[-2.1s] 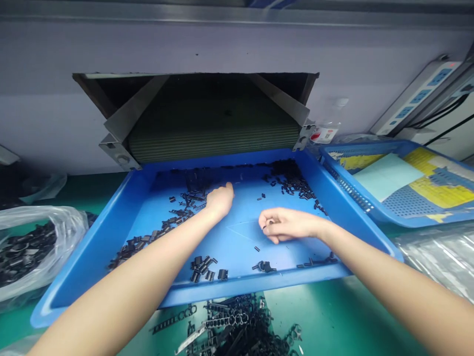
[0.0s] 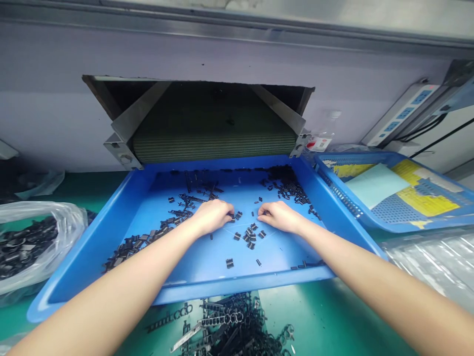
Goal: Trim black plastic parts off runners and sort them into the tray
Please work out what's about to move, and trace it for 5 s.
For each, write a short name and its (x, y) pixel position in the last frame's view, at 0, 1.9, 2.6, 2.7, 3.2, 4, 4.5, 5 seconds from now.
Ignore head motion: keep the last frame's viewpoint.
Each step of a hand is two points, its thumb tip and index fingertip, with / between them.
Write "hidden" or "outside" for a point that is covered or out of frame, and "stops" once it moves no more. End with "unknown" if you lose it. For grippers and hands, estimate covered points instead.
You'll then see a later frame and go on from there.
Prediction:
handful of black plastic clips: (227, 214) outside hidden hidden hidden hidden hidden hidden
handful of black plastic clips: hidden hidden hidden hidden (217, 219) hidden hidden (212, 208)
handful of black plastic clips: hidden hidden hidden hidden (250, 230) (260, 221) (266, 202) (242, 209)
left hand: (233, 221)/(235, 222) outside (193, 239)/(195, 237) (213, 233)/(213, 226) (214, 230)/(221, 225) (235, 223)/(226, 229) (240, 240)/(239, 242) (222, 203)/(227, 203)
right hand: (259, 218)/(258, 222) outside (258, 252)/(255, 228) (260, 267)/(252, 228) (249, 245)/(242, 232) (259, 227)/(256, 221) (266, 197)/(263, 196) (239, 217)/(241, 212)

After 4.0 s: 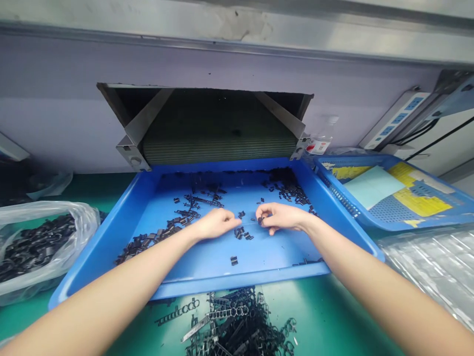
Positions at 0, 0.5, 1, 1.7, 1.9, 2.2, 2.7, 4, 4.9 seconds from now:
handful of black plastic clips: hidden hidden (218, 207) (238, 223) (205, 194) (182, 189) hidden (215, 216) (214, 210)
handful of black plastic clips: (263, 220) (269, 202) (245, 209) hidden hidden hidden hidden (251, 213) (264, 198)
left hand: (240, 222)/(231, 228) (244, 238)/(243, 241) (227, 203)/(232, 203) (244, 226)/(243, 227) (215, 188)/(215, 193) (195, 175)/(194, 183) (159, 240)/(168, 236) (225, 212)/(224, 208) (237, 228)/(238, 229)
right hand: (263, 226)/(259, 220) (269, 197)/(266, 196) (243, 217)/(245, 211) (253, 217)/(256, 223) (239, 265)/(233, 258) (230, 256)/(233, 256) (240, 233)/(234, 240) (245, 222)/(247, 224) (255, 194)/(255, 194)

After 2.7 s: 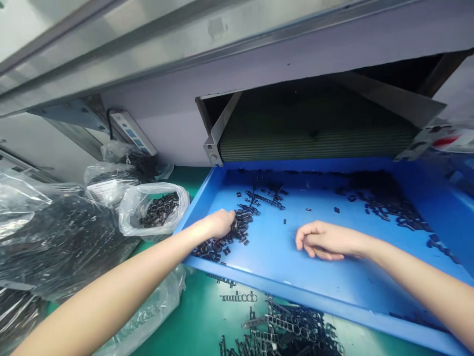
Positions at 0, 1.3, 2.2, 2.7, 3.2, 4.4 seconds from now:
handful of black plastic clips: hidden (281, 218) (280, 211) (279, 207) hidden (275, 216)
handful of black plastic clips: hidden (325, 224) (350, 210) (331, 205) (357, 196) (339, 225)
left hand: (227, 227)/(233, 226) (292, 216)/(291, 212) (305, 237)/(305, 239) (292, 198)/(290, 206) (290, 223)/(290, 221) (289, 208)/(280, 213)
right hand: (311, 244)/(302, 250) (317, 233)/(318, 235) (338, 202)/(336, 203) (322, 207)/(319, 204) (345, 181)/(340, 191) (329, 231)/(329, 231)

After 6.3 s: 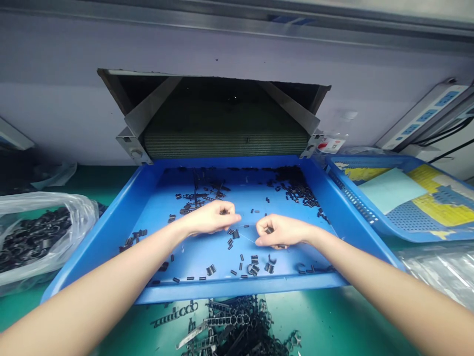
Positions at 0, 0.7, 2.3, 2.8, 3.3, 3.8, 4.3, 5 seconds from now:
handful of black plastic clips: (269, 229) (280, 227) hidden hidden hidden hidden hidden hidden
bunch of black plastic runners: (208, 189) (208, 189) (196, 204) (214, 194) (287, 193) stops
left hand: (240, 218)/(229, 223) (231, 234)/(234, 231) (188, 198)/(187, 185) (213, 191)/(213, 184) (278, 191)/(278, 181) (185, 187)/(184, 186) (182, 207)/(182, 211) (177, 206)/(170, 213)
right hand: (257, 242)/(269, 238) (260, 219)/(265, 223) (275, 223)/(275, 222) (214, 191)/(215, 192) (294, 189)/(290, 185) (298, 221)/(292, 223) (312, 244)/(304, 244) (328, 261)/(326, 261)

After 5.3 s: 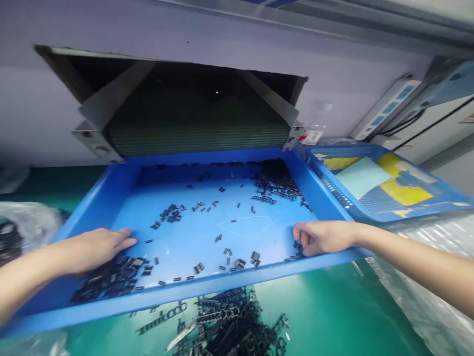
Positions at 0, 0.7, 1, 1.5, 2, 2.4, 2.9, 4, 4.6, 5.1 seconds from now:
pile of small black plastic parts: (130, 276) (187, 265) (212, 247) (211, 237) (206, 238) (210, 226) (203, 236) stops
right hand: (307, 257)/(297, 246) (221, 276)/(218, 247) (211, 269)/(211, 240) (248, 251)/(246, 242) (222, 251)/(225, 247) (227, 228)/(220, 222) (230, 215)/(223, 215) (216, 205)/(218, 206) (214, 215)/(209, 209) (221, 205)/(217, 202)

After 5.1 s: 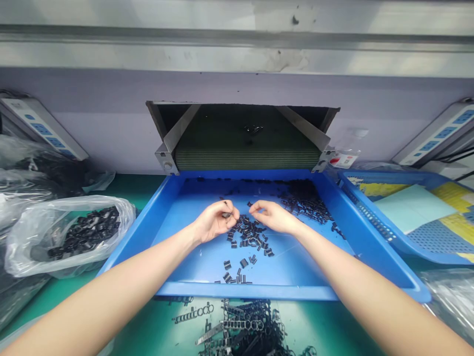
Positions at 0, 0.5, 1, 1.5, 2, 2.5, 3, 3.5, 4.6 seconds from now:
few black plastic clips: (226, 214) (229, 222) (232, 230) (234, 237) (227, 232) (219, 227) (211, 222) (13, 241) hidden
left hand: (234, 211)/(229, 213) (244, 233)/(245, 235) (243, 243)/(240, 245) (251, 214)/(248, 227) (238, 223)/(241, 228) (239, 230)/(237, 232) (221, 208)/(214, 213) (43, 222)/(43, 219) (239, 238)/(240, 235)
right hand: (252, 218)/(248, 215) (257, 229)/(251, 230) (253, 220)/(249, 217) (244, 223)/(239, 221) (254, 234)/(247, 228) (250, 237)/(244, 232) (244, 224)/(247, 223) (79, 217)/(90, 223) (254, 239)/(247, 238)

